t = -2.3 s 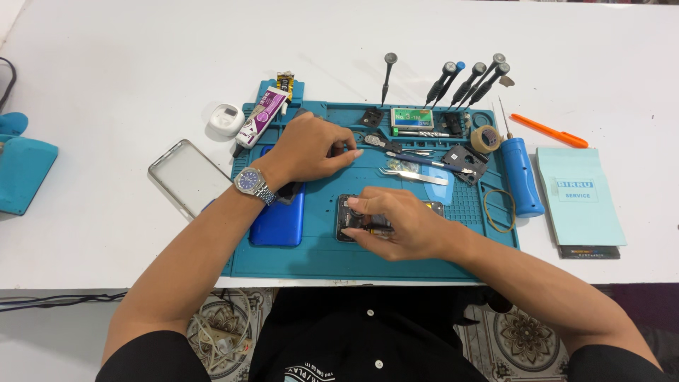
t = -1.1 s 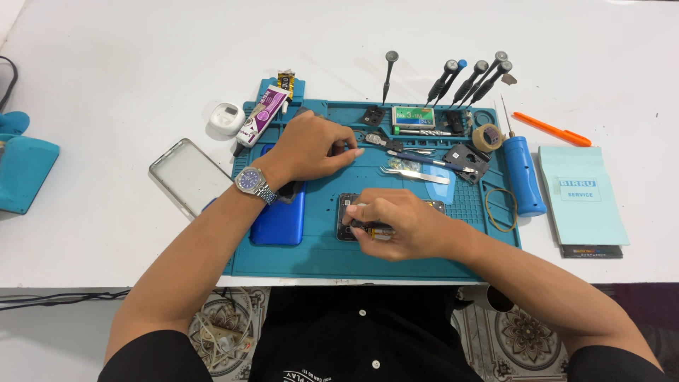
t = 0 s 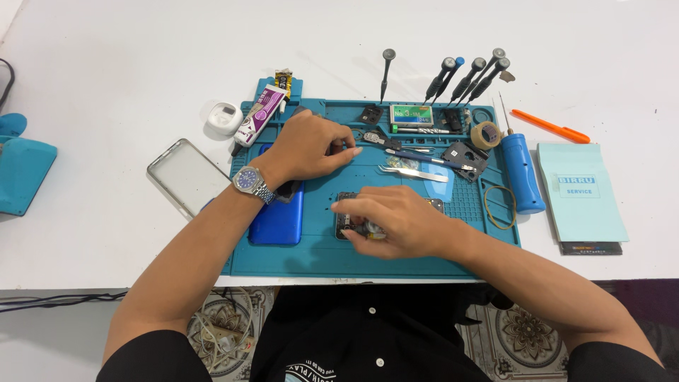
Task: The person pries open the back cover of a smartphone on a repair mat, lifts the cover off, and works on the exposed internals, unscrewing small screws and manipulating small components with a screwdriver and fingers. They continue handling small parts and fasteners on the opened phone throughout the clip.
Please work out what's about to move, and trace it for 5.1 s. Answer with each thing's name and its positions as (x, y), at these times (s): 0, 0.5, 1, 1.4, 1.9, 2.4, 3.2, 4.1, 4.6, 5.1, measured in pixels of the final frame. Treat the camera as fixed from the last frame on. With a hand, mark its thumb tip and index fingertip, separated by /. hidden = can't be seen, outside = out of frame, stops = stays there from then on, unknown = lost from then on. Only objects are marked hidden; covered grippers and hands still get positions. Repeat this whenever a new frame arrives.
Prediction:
right hand: (349, 233)/(338, 208) (347, 232)/(347, 212) (354, 225)/(347, 206) (346, 229)/(348, 199) (347, 237)/(338, 205) (350, 233)/(343, 191) (344, 236)/(342, 196) (345, 236)/(338, 206) (348, 238)/(336, 214) (346, 237)/(343, 208)

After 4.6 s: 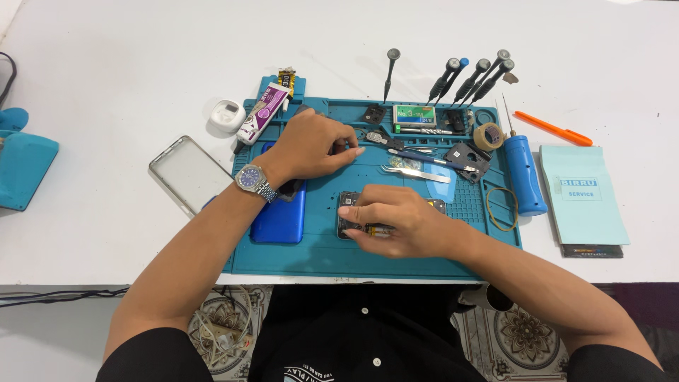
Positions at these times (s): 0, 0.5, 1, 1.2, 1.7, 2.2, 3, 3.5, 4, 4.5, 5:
black precision screwdriver: (353, 224) (354, 220) (351, 226) (352, 224) (355, 219) (363, 213) (343, 280) (314, 297) (322, 328) (391, 136) (449, 119)
right hand: (349, 237)/(337, 213) (347, 236)/(345, 208) (347, 241)/(337, 215) (348, 238)/(339, 213) (349, 236)/(346, 210) (353, 229)/(359, 200) (343, 299)/(322, 284) (328, 311)/(309, 289) (356, 346)/(359, 329) (396, 138)/(386, 147) (475, 93)/(453, 142)

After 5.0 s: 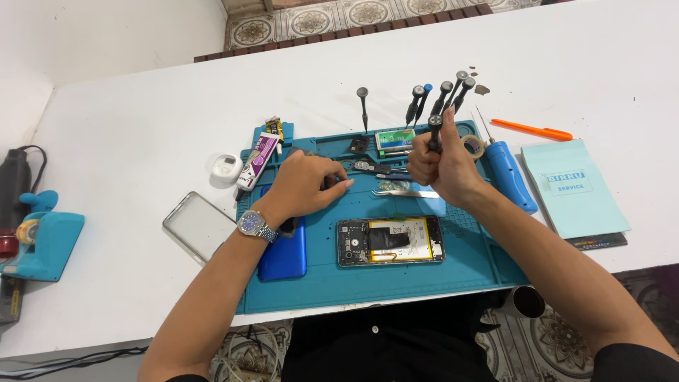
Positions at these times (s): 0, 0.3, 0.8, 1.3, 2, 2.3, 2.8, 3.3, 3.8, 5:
black precision screwdriver: (434, 136) (448, 142) (423, 160) (404, 168) (382, 179) (373, 169) (369, 172) (370, 178) (370, 177) (377, 172)
left hand: (349, 187)/(341, 186) (349, 188)/(341, 186) (349, 188)/(341, 187) (354, 179)/(348, 173) (362, 185)/(361, 166) (350, 168)/(349, 152) (351, 175)/(361, 161) (352, 178)/(358, 162) (355, 180)/(360, 164) (361, 194)/(355, 162)
right hand: (452, 109)/(442, 156) (428, 127)/(437, 166) (384, 170)/(426, 182) (375, 181)/(407, 189) (366, 196)/(382, 194) (376, 182)/(375, 165) (381, 186)/(368, 168) (375, 195)/(373, 178) (376, 193)/(369, 178) (379, 184)/(386, 171)

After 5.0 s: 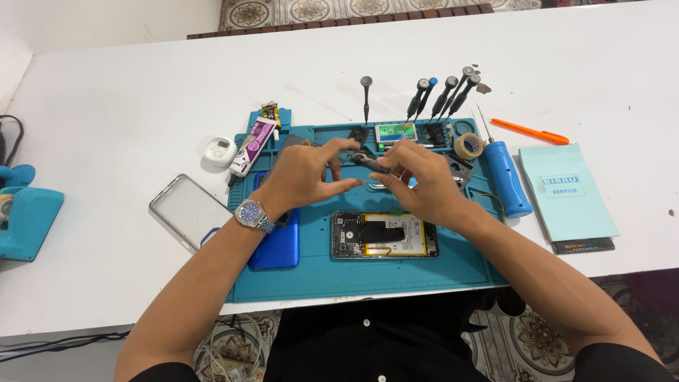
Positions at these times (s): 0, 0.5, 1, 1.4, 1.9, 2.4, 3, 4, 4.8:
black precision screwdriver: (373, 166) (375, 167) (364, 164) (365, 159) (365, 164) (372, 171) (369, 201) (373, 199) (366, 208)
left hand: (355, 187)/(352, 154) (355, 182)/(351, 151) (353, 168)/(349, 148) (357, 171)/(352, 150) (355, 169)/(351, 148) (359, 174)/(360, 147) (356, 164)/(349, 168) (359, 166)/(350, 170) (361, 166)/(345, 174)
right hand: (375, 178)/(382, 165) (375, 177)/(385, 167) (375, 182)/(378, 167) (377, 168)/(376, 159) (373, 179)/(374, 165) (374, 183)/(368, 174) (369, 213)/(365, 189) (367, 215)/(371, 185) (363, 224)/(356, 194)

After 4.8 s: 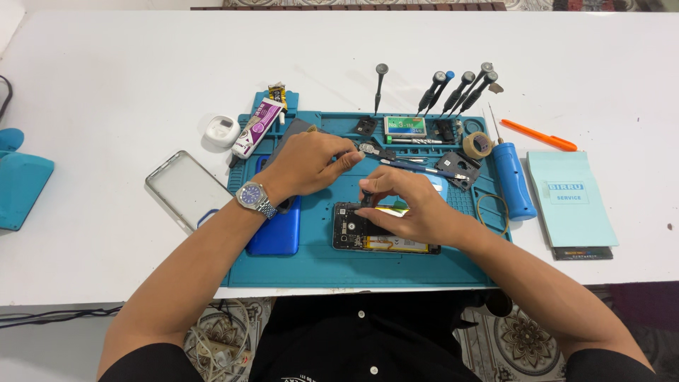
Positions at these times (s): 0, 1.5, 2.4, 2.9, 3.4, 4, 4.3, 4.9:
black precision screwdriver: (367, 201) (362, 198) (366, 210) (367, 201) (362, 206) (361, 213) stops
right hand: (362, 216)/(359, 185) (363, 216)/(355, 179) (369, 228)/(365, 200) (361, 220)/(357, 186) (358, 224)/(355, 195) (363, 229)/(357, 207) (363, 241)/(359, 214) (361, 241)/(362, 207)

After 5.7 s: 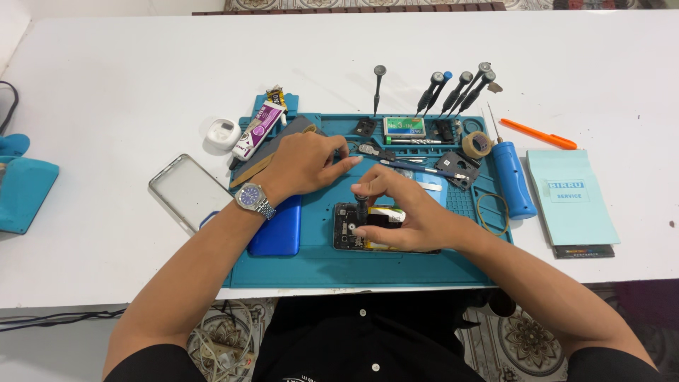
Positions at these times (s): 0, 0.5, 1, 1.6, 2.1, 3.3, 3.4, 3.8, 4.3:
black precision screwdriver: (362, 210) (366, 194) (360, 212) (356, 209) (351, 201) stops
clear phone case: (191, 195) (191, 195) (191, 195) (185, 190) (186, 194) (188, 194) (184, 193) (180, 190) (179, 188)
left hand: (358, 162)/(340, 161) (356, 164)/(339, 162) (356, 164)/(339, 163) (344, 188)/(344, 178) (336, 214)/(337, 180) (348, 221)/(338, 192) (349, 224)/(337, 194) (350, 227)/(342, 199) (351, 233)/(350, 204)
right hand: (360, 236)/(360, 197) (361, 212)/(365, 188) (363, 235)/(361, 203) (356, 227)/(346, 201) (346, 224)/(338, 193) (356, 216)/(352, 192) (359, 215)/(354, 191) (359, 217)/(352, 190) (353, 218)/(349, 190)

